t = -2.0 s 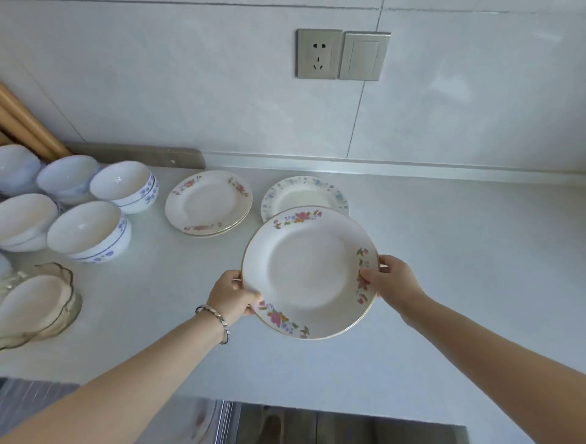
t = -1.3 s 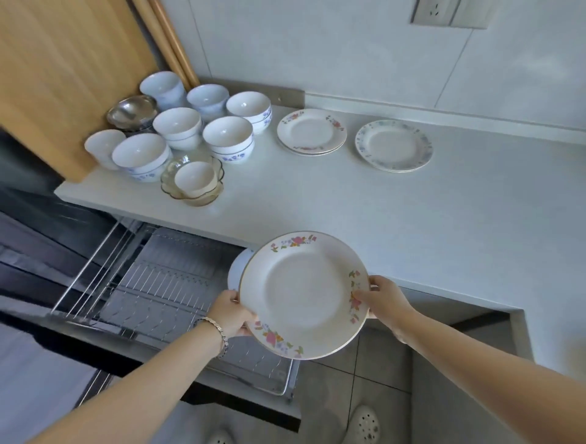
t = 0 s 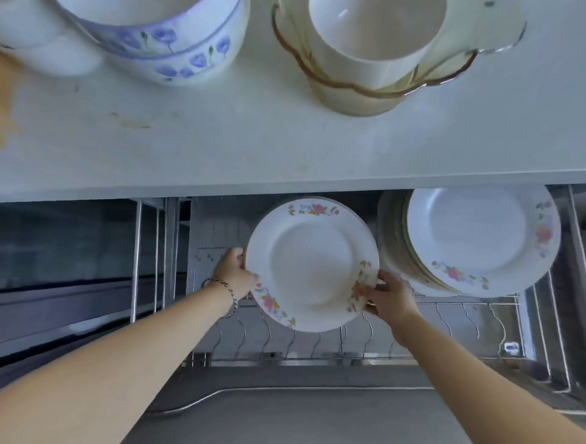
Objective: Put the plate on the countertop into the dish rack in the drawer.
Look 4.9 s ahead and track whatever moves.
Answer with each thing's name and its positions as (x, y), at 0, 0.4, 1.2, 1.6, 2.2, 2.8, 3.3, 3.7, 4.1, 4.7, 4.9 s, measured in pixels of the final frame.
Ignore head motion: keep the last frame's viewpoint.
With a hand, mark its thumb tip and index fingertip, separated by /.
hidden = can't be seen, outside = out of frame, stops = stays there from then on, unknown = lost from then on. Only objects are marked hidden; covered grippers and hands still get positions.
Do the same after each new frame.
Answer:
pink floral plate: (312, 264) (317, 243) (324, 244) stops
left hand: (258, 279)/(249, 256) (269, 255)/(259, 232) (277, 255)/(261, 237) (316, 285)/(320, 278) unknown
right hand: (364, 293)/(360, 278) (357, 275)/(359, 260) (361, 276)/(355, 289) (430, 314)/(427, 317) unknown

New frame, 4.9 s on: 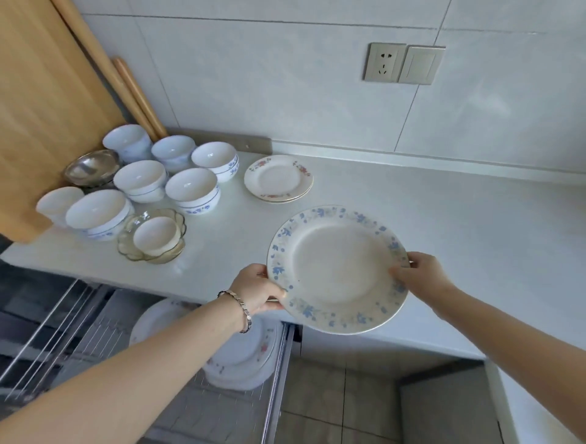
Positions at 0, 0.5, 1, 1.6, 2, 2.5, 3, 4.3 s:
blue floral plate: (338, 269) (267, 427) outside (128, 350) (155, 341) (162, 337) (165, 330) (157, 319)
left hand: (284, 296)/(289, 281) outside outside (79, 365)/(95, 350) (119, 345)/(129, 336) (127, 338)/(137, 327) (131, 338)/(146, 322) (274, 355)/(284, 353)
right hand: (395, 273)/(388, 271) (335, 422)/(329, 414) outside (167, 365)/(170, 352) (183, 362)/(191, 350) (184, 359)/(190, 358) (183, 359)/(199, 351) outside/(405, 425)

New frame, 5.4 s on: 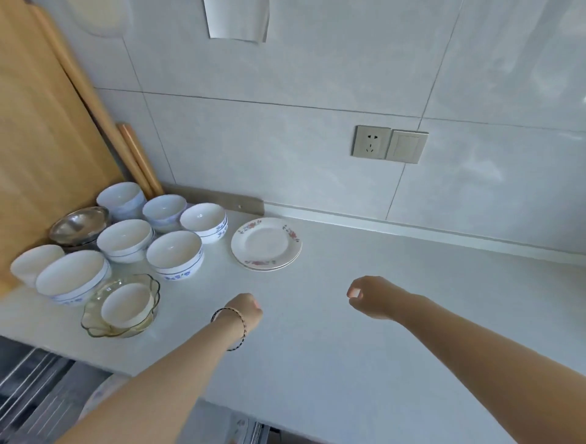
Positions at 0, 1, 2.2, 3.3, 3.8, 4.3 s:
pair of pink floral plates: (266, 244) (269, 248) (264, 374) outside (108, 439) (137, 427)
left hand: (250, 311)/(257, 314) (244, 261)/(240, 257) (216, 437)/(207, 412) outside outside/(45, 430) (72, 429)/(84, 409)
right hand: (353, 294)/(346, 294) (294, 251)/(297, 250) (319, 376)/(313, 372) outside outside outside

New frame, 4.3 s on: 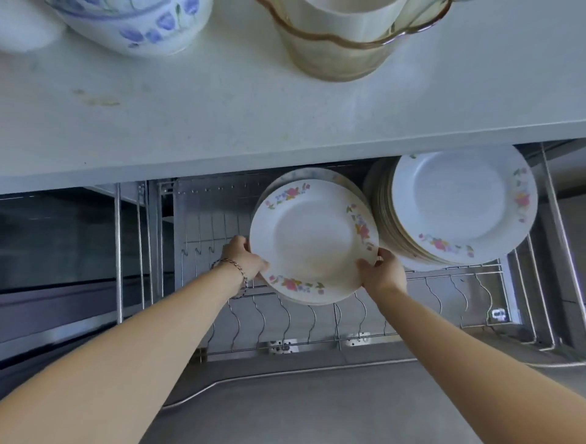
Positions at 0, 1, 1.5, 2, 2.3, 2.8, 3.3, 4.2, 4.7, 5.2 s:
left hand: (267, 266)/(253, 246) (263, 217)/(249, 216) (301, 247)/(306, 247) unknown
right hand: (360, 262)/(363, 252) (350, 249)/(358, 257) (393, 279)/(387, 290) unknown

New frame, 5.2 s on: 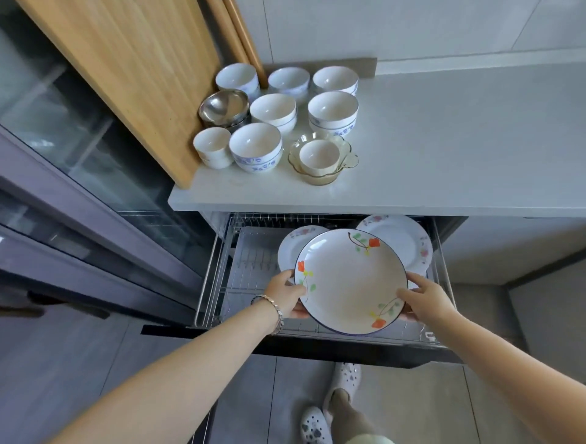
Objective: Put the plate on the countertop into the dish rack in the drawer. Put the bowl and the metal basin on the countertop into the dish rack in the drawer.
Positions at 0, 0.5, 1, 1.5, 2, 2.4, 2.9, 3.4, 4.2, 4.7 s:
dark-rimmed plates with orange flowers: (351, 281) (310, 264) (310, 252) stops
scalloped glass bowl with small white bowl: (320, 157) (320, 157) (320, 157) (320, 157) (320, 157) (320, 157) (323, 168) (285, 227) (257, 242) (252, 244)
left hand: (304, 292)/(307, 277) (280, 271)/(285, 265) (281, 257)/(285, 252) (281, 242)/(280, 251) (283, 250)/(282, 254) (287, 174)/(289, 170) (300, 182)/(299, 165) (222, 244)/(225, 242) (207, 264)/(211, 265) (206, 267)/(211, 267)
right hand: (401, 296)/(393, 277) (344, 271)/(341, 262) (336, 266)/(337, 257) (335, 269)/(340, 262) (334, 273)/(346, 276) (346, 170)/(346, 182) (330, 185)/(335, 176) (308, 239)/(295, 218) (265, 253)/(270, 247) (259, 253)/(264, 251)

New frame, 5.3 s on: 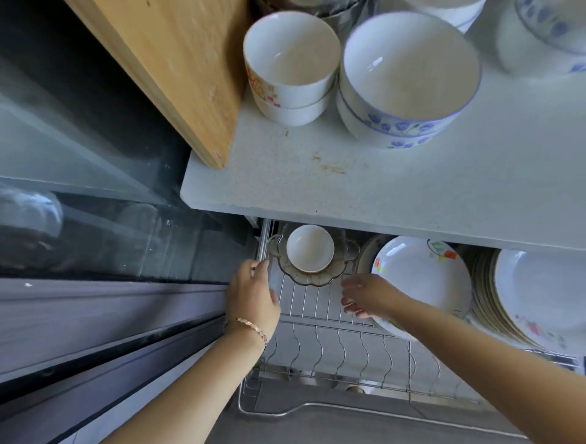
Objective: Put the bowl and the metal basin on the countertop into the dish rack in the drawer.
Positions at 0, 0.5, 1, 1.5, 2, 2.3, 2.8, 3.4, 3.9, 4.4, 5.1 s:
stacked blue floral bowls: (407, 78) (404, 84) (562, 227) outside (579, 407) (580, 403) outside outside stops
stacked small white bowls: (291, 66) (291, 66) (291, 66) (291, 66) (291, 66) (291, 66) (291, 66) (291, 66) (291, 66) (291, 70) (527, 351)
left hand: (261, 287)/(264, 260) (371, 95)/(355, 95) (492, 208)/(503, 194) (571, 412)/(557, 388) (530, 403)/(517, 381) (532, 396)/(521, 371) (545, 398)/(536, 367) (575, 398)/(534, 374) (462, 194)/(503, 192) (252, 159)/(268, 149) (467, 358)/(476, 308)
right hand: (345, 293)/(337, 293) (428, 101)/(428, 113) outside/(576, 226) outside outside outside outside outside outside/(559, 187) (307, 92)/(308, 93) (546, 366)/(516, 314)

